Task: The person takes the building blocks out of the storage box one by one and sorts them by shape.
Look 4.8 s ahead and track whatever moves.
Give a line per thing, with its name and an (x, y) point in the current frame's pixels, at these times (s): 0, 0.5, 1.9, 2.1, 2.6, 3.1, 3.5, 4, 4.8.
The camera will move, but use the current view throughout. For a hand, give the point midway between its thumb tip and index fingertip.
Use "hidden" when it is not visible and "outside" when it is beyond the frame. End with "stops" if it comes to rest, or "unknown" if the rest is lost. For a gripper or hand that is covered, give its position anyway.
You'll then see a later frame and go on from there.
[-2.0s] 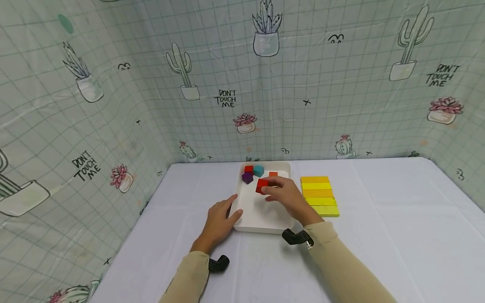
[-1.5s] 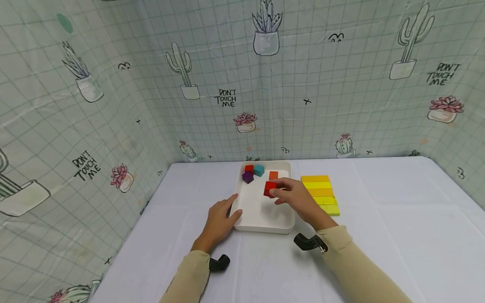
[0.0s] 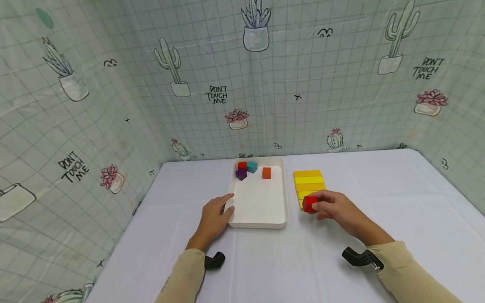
red cube block: (309, 205) (310, 214) (309, 220) stops
right hand: (310, 201) (312, 210) (311, 217) (314, 210) (292, 182) (280, 173) (273, 165) (268, 162) (264, 167)

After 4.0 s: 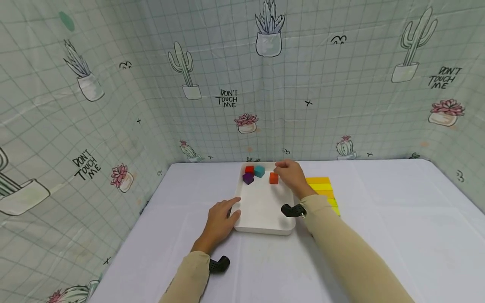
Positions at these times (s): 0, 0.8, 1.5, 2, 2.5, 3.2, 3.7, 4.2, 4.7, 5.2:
orange cube block: (274, 178) (271, 179) (269, 180) (266, 181) (267, 179) (275, 185) (279, 189) (294, 194) (305, 199) (315, 203)
right hand: (276, 167) (271, 171) (269, 179) (267, 179) (267, 177) (275, 183) (279, 186) (294, 191) (306, 195) (315, 200)

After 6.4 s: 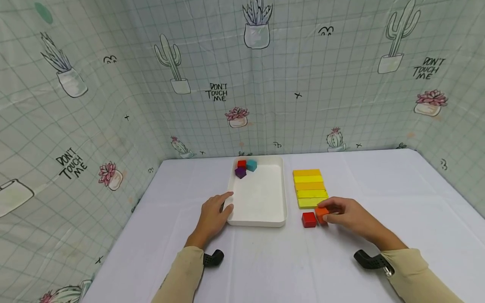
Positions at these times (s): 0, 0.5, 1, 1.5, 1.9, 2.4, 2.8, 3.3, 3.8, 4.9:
right hand: (320, 211) (320, 215) (317, 218) (314, 218) (314, 216) (314, 216) (315, 212) (292, 178) (270, 173) (250, 171)

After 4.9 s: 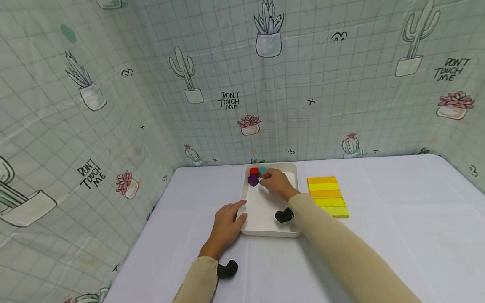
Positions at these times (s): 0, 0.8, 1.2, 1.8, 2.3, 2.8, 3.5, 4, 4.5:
purple cube block: (253, 180) (253, 181) (253, 181) (251, 187) (254, 185) (261, 172) (290, 176) (308, 180) (324, 191)
right hand: (262, 178) (255, 181) (254, 182) (253, 184) (257, 183) (264, 169) (292, 169) (309, 173) (326, 183)

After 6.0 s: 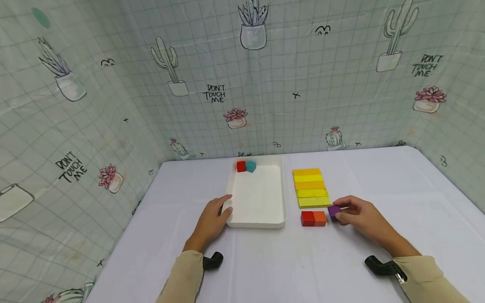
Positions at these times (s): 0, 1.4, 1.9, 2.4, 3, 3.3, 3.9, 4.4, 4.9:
right hand: (333, 207) (330, 215) (330, 194) (292, 164) (263, 161) (257, 162) stops

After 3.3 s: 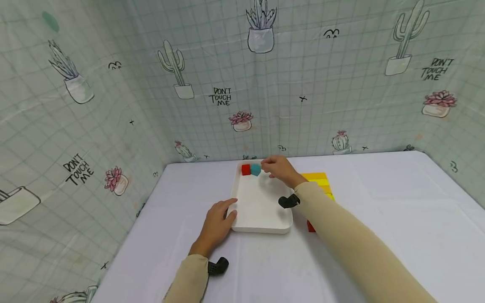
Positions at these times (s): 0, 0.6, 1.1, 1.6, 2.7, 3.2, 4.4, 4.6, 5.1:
teal cube block: (255, 169) (255, 169) (256, 170) (258, 171) (296, 174) (315, 176) (359, 212) (360, 220) (356, 227)
right hand: (262, 165) (259, 167) (258, 169) (261, 169) (298, 167) (317, 170) (359, 204) (359, 211) (354, 218)

